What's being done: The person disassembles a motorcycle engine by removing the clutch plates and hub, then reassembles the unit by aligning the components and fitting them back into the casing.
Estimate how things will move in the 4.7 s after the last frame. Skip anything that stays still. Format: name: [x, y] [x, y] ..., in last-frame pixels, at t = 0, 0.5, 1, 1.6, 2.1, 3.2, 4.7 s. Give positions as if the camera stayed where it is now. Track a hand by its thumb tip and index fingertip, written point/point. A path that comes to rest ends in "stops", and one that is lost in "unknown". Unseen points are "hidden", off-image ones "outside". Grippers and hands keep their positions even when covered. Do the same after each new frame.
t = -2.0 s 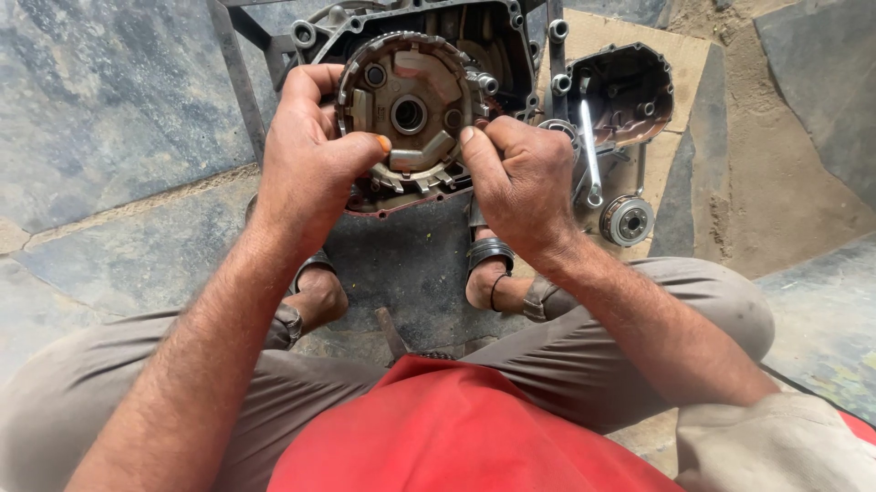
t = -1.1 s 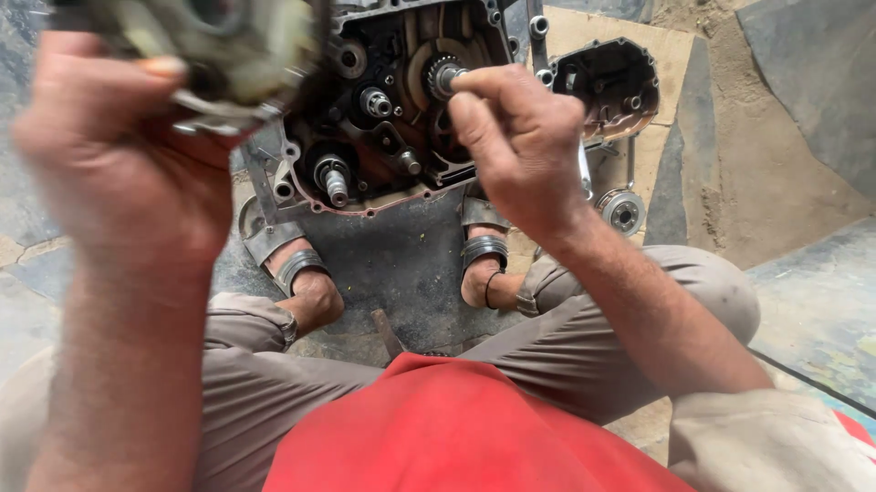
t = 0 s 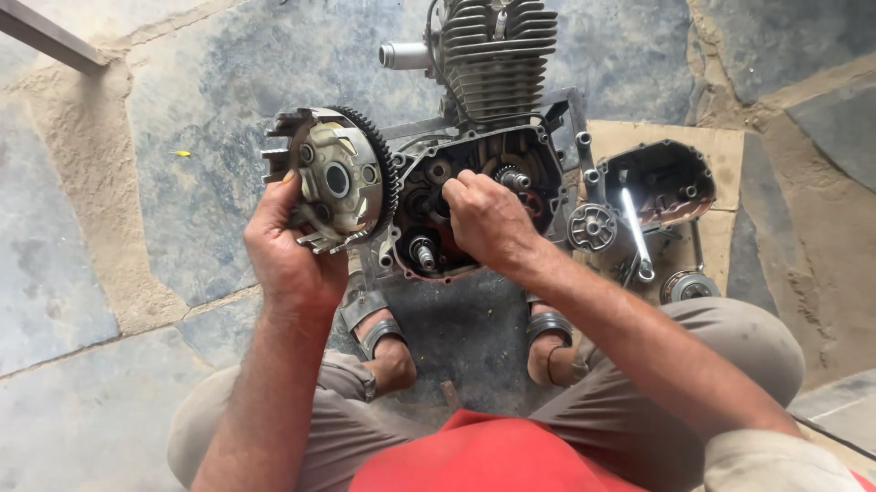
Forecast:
clutch basket with ring gear: [333, 178] [379, 196] [383, 189] [399, 181] [416, 184] [449, 193] [464, 209]
small steel bushing sleeve: hidden hidden [469, 213] [496, 194] [483, 172] hidden hidden
left hand: [284, 171]/[300, 159] [323, 181]/[349, 172] [335, 172]/[367, 156] [346, 170]/[377, 154] [366, 166]/[404, 149] [428, 173]/[458, 183] [461, 197]/[434, 171]
right hand: [460, 202]/[459, 203] [445, 194]/[443, 199] [447, 217]/[443, 227] [493, 203]/[465, 169] [492, 180]/[482, 165] [502, 211]/[488, 170] [503, 195]/[510, 184]

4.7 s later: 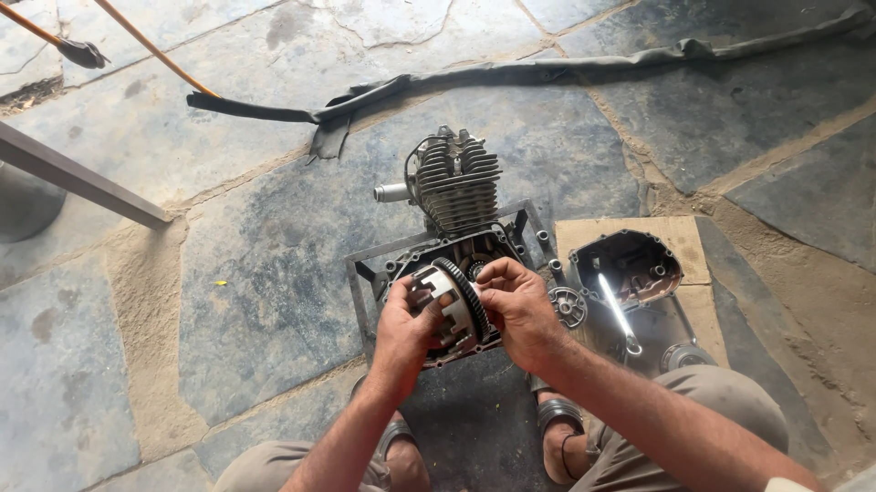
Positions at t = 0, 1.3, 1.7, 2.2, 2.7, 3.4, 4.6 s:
left hand: [439, 294]/[421, 275] [455, 312]/[391, 241] [436, 288]/[392, 245] [453, 319]/[429, 252] [447, 309]/[431, 266] [435, 304]/[403, 264] [456, 317]/[424, 278]
right hand: [477, 289]/[481, 279] [483, 276]/[473, 264] [476, 284]/[465, 275] [479, 283]/[477, 271] [473, 295]/[468, 279] [474, 296]/[467, 278] [474, 307]/[464, 281]

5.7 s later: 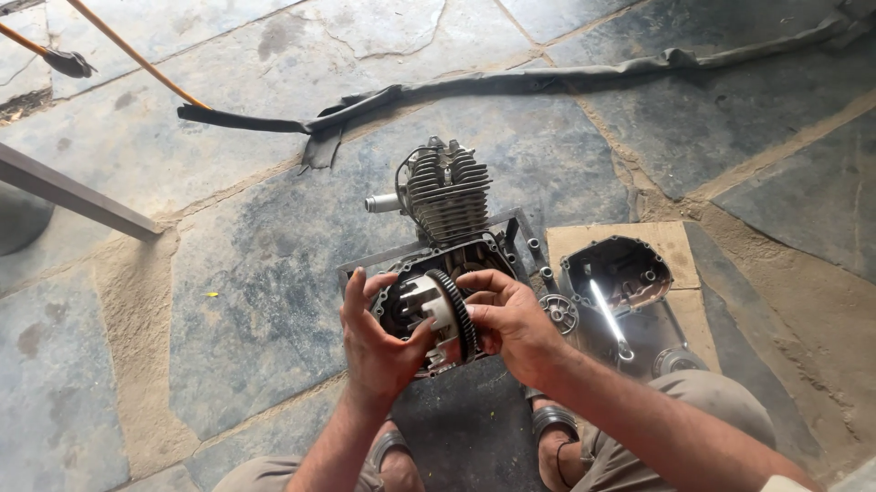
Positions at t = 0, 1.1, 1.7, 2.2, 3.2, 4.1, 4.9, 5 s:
clutch basket with ring gear: [435, 318] [440, 313] [430, 328] [413, 317] [428, 316] [427, 319] [422, 311] [420, 306]
small steel bushing sleeve: hidden [469, 304] [448, 315] [442, 309] [457, 306] hidden [423, 311] [422, 305]
left hand: [429, 318]/[356, 270] [431, 315]/[402, 276] [443, 326]/[403, 295] [444, 326]/[384, 281] [432, 316]/[377, 267] [413, 316]/[396, 266] [381, 290]/[397, 272] [375, 286]/[393, 269]
right hand: [465, 305]/[461, 284] [474, 315]/[456, 280] [461, 323]/[451, 277] [468, 324]/[454, 272] [464, 305]/[462, 266] [455, 298]/[450, 267] [449, 303]/[435, 270] [451, 308]/[437, 273]

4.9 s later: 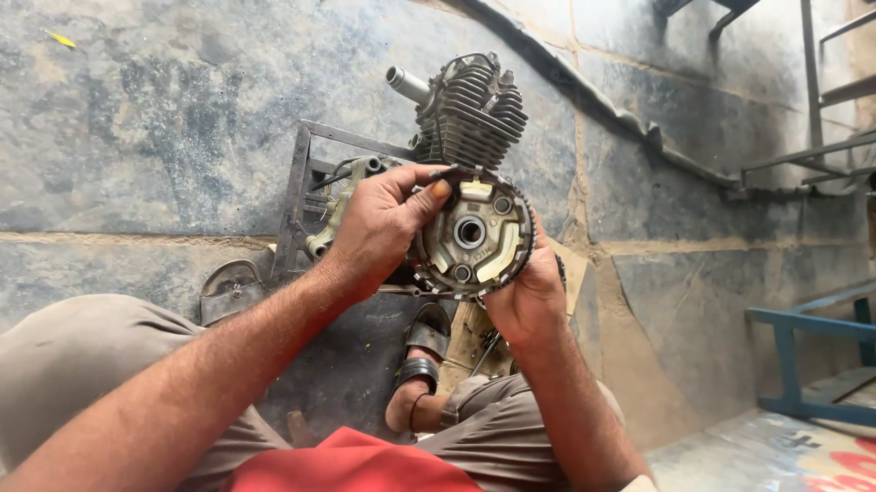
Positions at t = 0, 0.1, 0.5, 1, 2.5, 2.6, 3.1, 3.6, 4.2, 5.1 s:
left hand: [448, 187]/[461, 179] [446, 180]/[462, 174] [451, 178]/[464, 170] [448, 179]/[463, 171] [434, 174]/[451, 168] [433, 173]/[449, 167] [435, 183]/[448, 172] [454, 201]/[450, 173] [460, 229]/[455, 182] [466, 225]/[458, 183]
right hand: [510, 238]/[500, 199] [505, 243]/[498, 203] [516, 252]/[496, 218] [517, 244]/[492, 218] [552, 210]/[504, 204] [550, 210]/[505, 202] [543, 209]/[495, 200] [533, 236]/[502, 203] [520, 221]/[487, 214] [572, 219]/[501, 203]

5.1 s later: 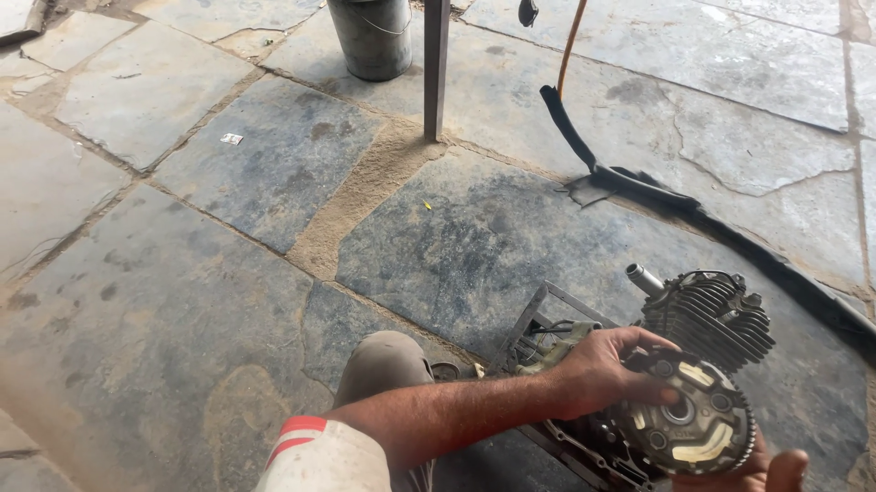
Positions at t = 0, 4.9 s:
left hand: [670, 392]/[671, 357] [680, 430]/[682, 371]
right hand: [806, 447]/[714, 399] [732, 460]/[699, 434]

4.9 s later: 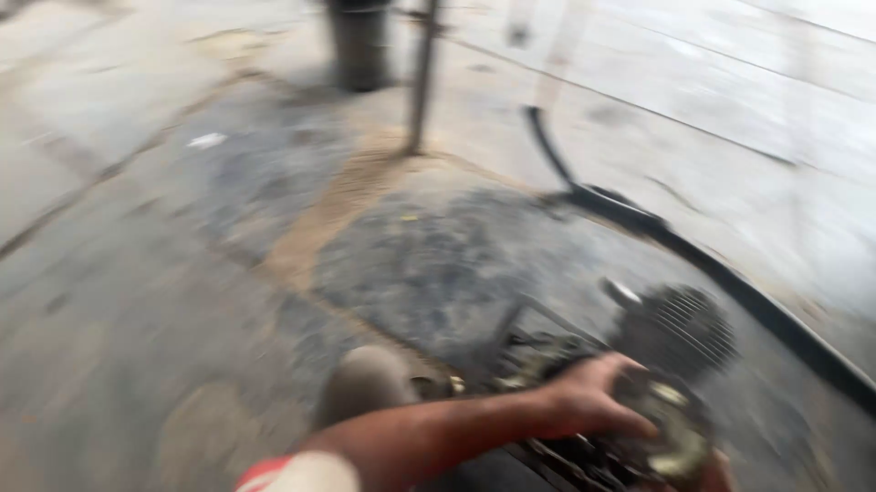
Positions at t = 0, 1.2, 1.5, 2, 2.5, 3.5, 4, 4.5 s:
left hand: [654, 446]/[653, 387] [680, 415]/[664, 384] [680, 415]/[664, 385] [677, 413]/[662, 387] [676, 407]/[656, 383] [673, 433]/[639, 382] [657, 446]/[650, 428] [653, 436]/[654, 435]
right hand: [699, 472]/[668, 447] [754, 464]/[697, 428] [762, 458]/[699, 422] [778, 461]/[697, 422] [779, 458]/[689, 416] [721, 444]/[693, 422] [679, 440]/[677, 429] [659, 450]/[676, 417]

